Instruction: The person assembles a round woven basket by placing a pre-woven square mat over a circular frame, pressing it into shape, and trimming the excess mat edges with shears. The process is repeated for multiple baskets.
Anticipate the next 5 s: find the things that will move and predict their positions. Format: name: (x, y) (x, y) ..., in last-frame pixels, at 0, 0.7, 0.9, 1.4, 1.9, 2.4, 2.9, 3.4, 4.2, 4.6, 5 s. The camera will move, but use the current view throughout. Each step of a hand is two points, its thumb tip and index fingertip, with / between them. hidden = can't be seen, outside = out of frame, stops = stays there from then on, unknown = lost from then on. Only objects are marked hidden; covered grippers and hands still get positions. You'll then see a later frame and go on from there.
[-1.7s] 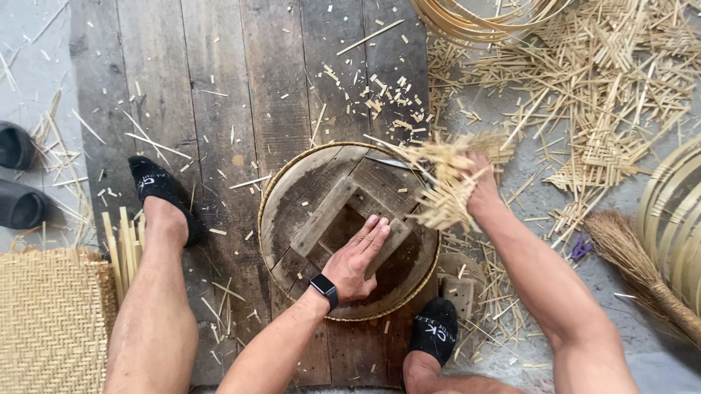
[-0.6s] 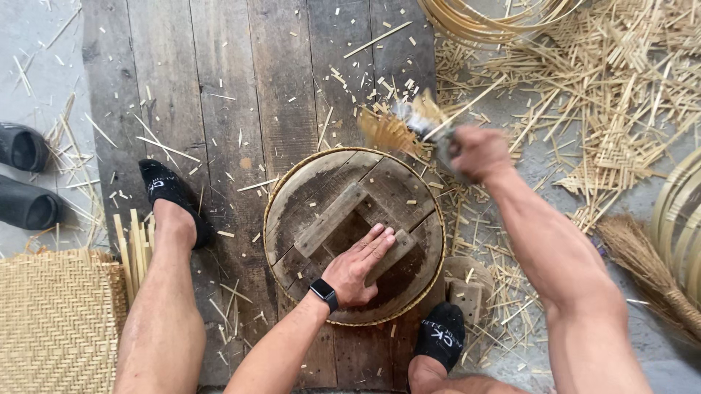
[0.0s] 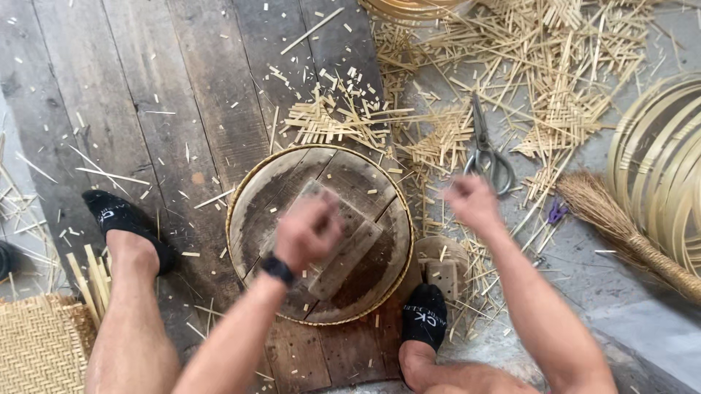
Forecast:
metal shears: (484, 148) (482, 149) (480, 159) (421, 237) (473, 192) (474, 161) stops
round wooden mold with handle: (320, 234) (323, 238) (324, 237) (322, 235) (323, 236) (321, 236) (324, 230) (328, 224) (327, 200) (330, 197) (322, 208)
round woven bamboo basket: (320, 235) (323, 238) (323, 237) (321, 235) (320, 236) (320, 236) (323, 229) (324, 224) (324, 204) stops
left hand: (338, 211)/(337, 195) (316, 151)/(306, 148) (318, 149)/(308, 148) (322, 147)/(311, 146) (327, 149)/(318, 145) (347, 151)/(335, 146) (247, 187)/(246, 181) (240, 212)/(243, 213) (322, 285)/(315, 284) (308, 276)/(303, 273) (277, 278)/(291, 269)
right hand: (444, 193)/(455, 180) (467, 180)/(495, 167) (470, 186)/(491, 172) (427, 257)/(447, 245) (452, 211)/(483, 205) (406, 219)/(407, 219) (410, 246)/(410, 242) (410, 246)/(410, 240) (403, 238)/(405, 234) (379, 243)/(394, 205) (352, 268)/(344, 232)

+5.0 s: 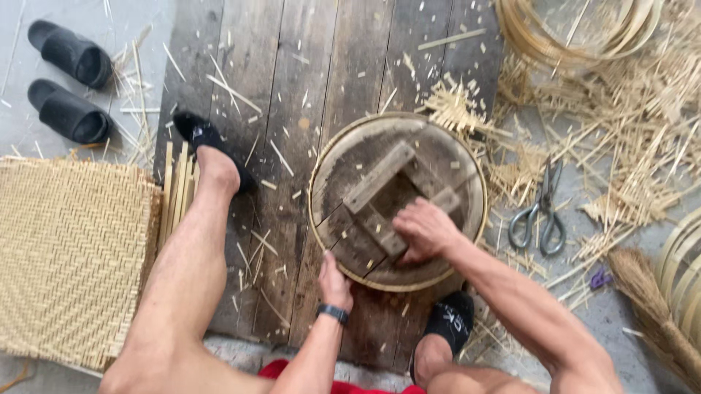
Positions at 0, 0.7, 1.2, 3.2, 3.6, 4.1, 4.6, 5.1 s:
round wooden mold with handle: (399, 200) (549, 180) (565, 177) (375, 210) stops
round woven bamboo basket: (398, 202) (381, 215) (362, 189) (207, 16) stops
square woven bamboo mat: (68, 260) (68, 260) (68, 260) (68, 260) (68, 260) (83, 194) (90, 224) (366, 165)
left hand: (324, 250)/(332, 248) (313, 253)/(316, 247) (301, 244)/(305, 238) (230, 171)/(206, 159) (243, 169)/(224, 162) (238, 168)/(227, 163) (229, 165)/(225, 163) (319, 288)/(328, 285)
right hand: (401, 264)/(406, 230) (519, 232)/(549, 208) (522, 199)/(562, 204) (564, 190)/(570, 173) (470, 282)/(469, 275) (432, 288)/(437, 293) (440, 283)/(442, 287) (534, 245)/(489, 231)

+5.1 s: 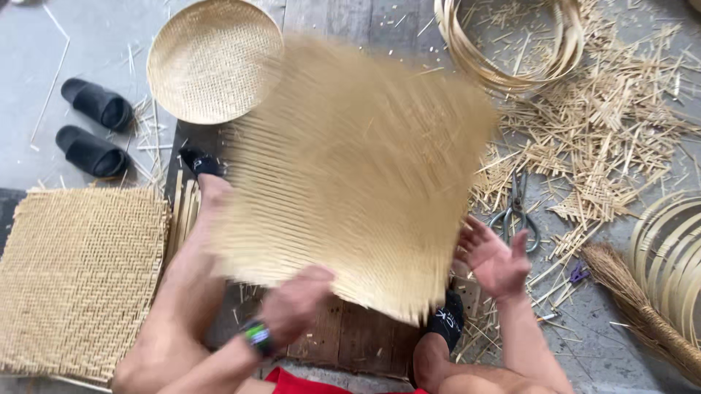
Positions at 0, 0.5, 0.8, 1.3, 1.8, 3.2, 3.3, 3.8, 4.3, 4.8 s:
square woven bamboo mat: (353, 181) (365, 211) (376, 206) (382, 203) (401, 205) (380, 210) stops
bamboo rim hoop: hidden hidden hidden hidden hidden outside outside (393, 187) (386, 178) (391, 182)
left hand: (314, 285)/(322, 282) (290, 212)/(280, 205) (300, 215)/(296, 215) (303, 212)/(293, 211) (368, 259)/(368, 264) (348, 201)/(345, 199) (410, 219)/(419, 231) (278, 164)/(294, 157) (265, 186)/(283, 197) (269, 181)/(283, 184)
right hand: (500, 236)/(462, 228) (436, 228)/(437, 223) (450, 223)/(451, 217) (385, 246)/(390, 209) (388, 251)/(389, 216) outside/(698, 282) (625, 268)/(622, 262) (544, 212)/(489, 198) (506, 194)/(497, 176) (505, 200)/(501, 189)

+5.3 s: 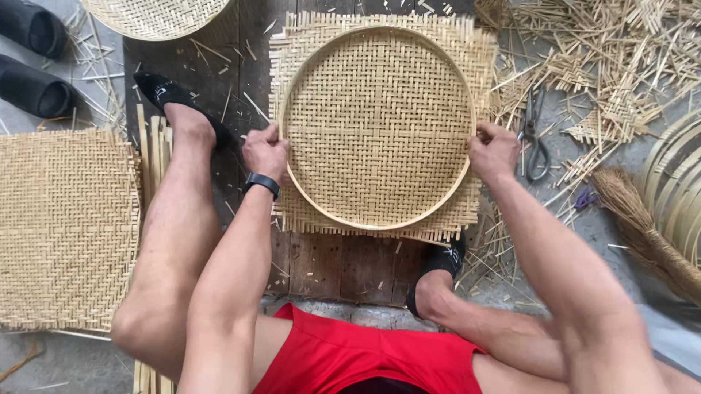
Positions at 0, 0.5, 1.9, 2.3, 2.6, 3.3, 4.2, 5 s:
bamboo rim hoop: (378, 127) (378, 128) (369, 146) (373, 150) (373, 149) (372, 148) (383, 141) (381, 143)
left hand: (287, 141)/(278, 119) (290, 144)/(279, 131) (292, 147)/(286, 138) (353, 244)/(358, 175) (371, 231)/(369, 169) (371, 230)/(365, 172) (394, 41)/(388, 53) (392, 44)/(384, 58)
right hand: (471, 136)/(475, 122) (470, 137)/(473, 133) (466, 137)/(469, 136) (383, 246)/(370, 180) (386, 228)/(370, 181) (380, 220)/(375, 179) (468, 87)/(464, 113) (470, 97)/(459, 119)

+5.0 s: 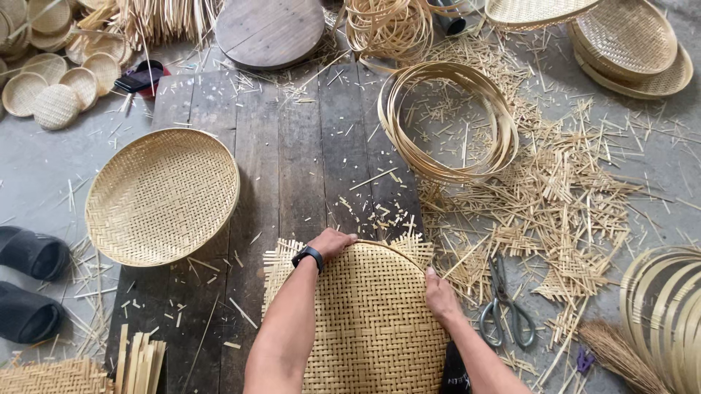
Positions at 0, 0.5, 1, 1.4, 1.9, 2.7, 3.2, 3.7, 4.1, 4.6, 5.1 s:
square woven bamboo mat: (359, 322) (355, 322) (357, 326) (354, 327) (348, 329) (349, 326) (350, 324) (350, 320) (356, 337) (352, 330) (376, 351)
bamboo rim hoop: (361, 322) (361, 322) (361, 326) (358, 329) (350, 335) (349, 331) (350, 330) (350, 325) (357, 342) (352, 332) (375, 354)
left hand: (357, 236)/(352, 245) (307, 236)/(305, 227) (283, 273)/(281, 283) (268, 294)/(273, 306) (272, 298)/(262, 296) (323, 377)/(346, 365) (313, 393)/(341, 376) outside/(351, 392) (286, 370)/(279, 369) (254, 309)/(268, 320) (259, 310)/(292, 305)
right hand: (433, 269)/(430, 286) (321, 236)/(336, 249) (318, 245)/(337, 248) (317, 249)/(337, 253) (361, 354)/(360, 344) outside/(449, 387) outside/(450, 386) (416, 374)/(396, 371) (425, 292)/(428, 286) (442, 287)/(434, 301) (485, 294)/(460, 297)

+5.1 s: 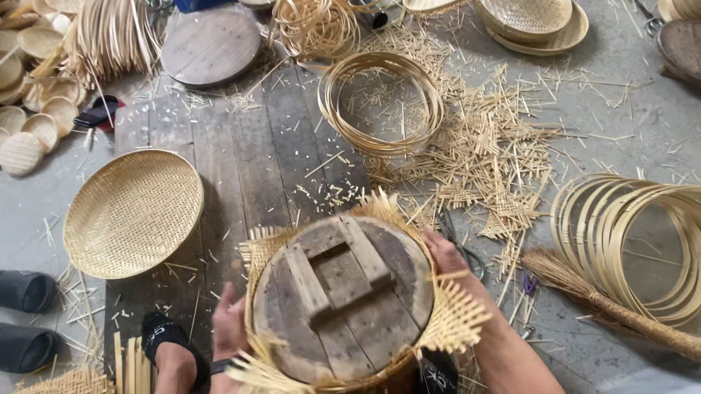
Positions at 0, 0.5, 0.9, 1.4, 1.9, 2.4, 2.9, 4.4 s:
metal shears: (464, 252) (464, 252) (464, 252) (449, 250) (452, 262) (425, 284) (415, 261) (429, 268)
left hand: (233, 288)/(264, 281) (279, 308)/(261, 304) (282, 306)/(254, 311) (282, 316)/(264, 328) (327, 311)/(287, 297) (328, 309)/(294, 293) (329, 320)/(292, 298) (322, 299)/(293, 274)
right hand: (427, 237)/(409, 244) (391, 286)/(404, 279) (398, 275)/(408, 268) (448, 274)/(459, 265) (445, 293)/(453, 287) (433, 296)/(449, 298) (424, 267)/(435, 265) (432, 283)/(454, 281)

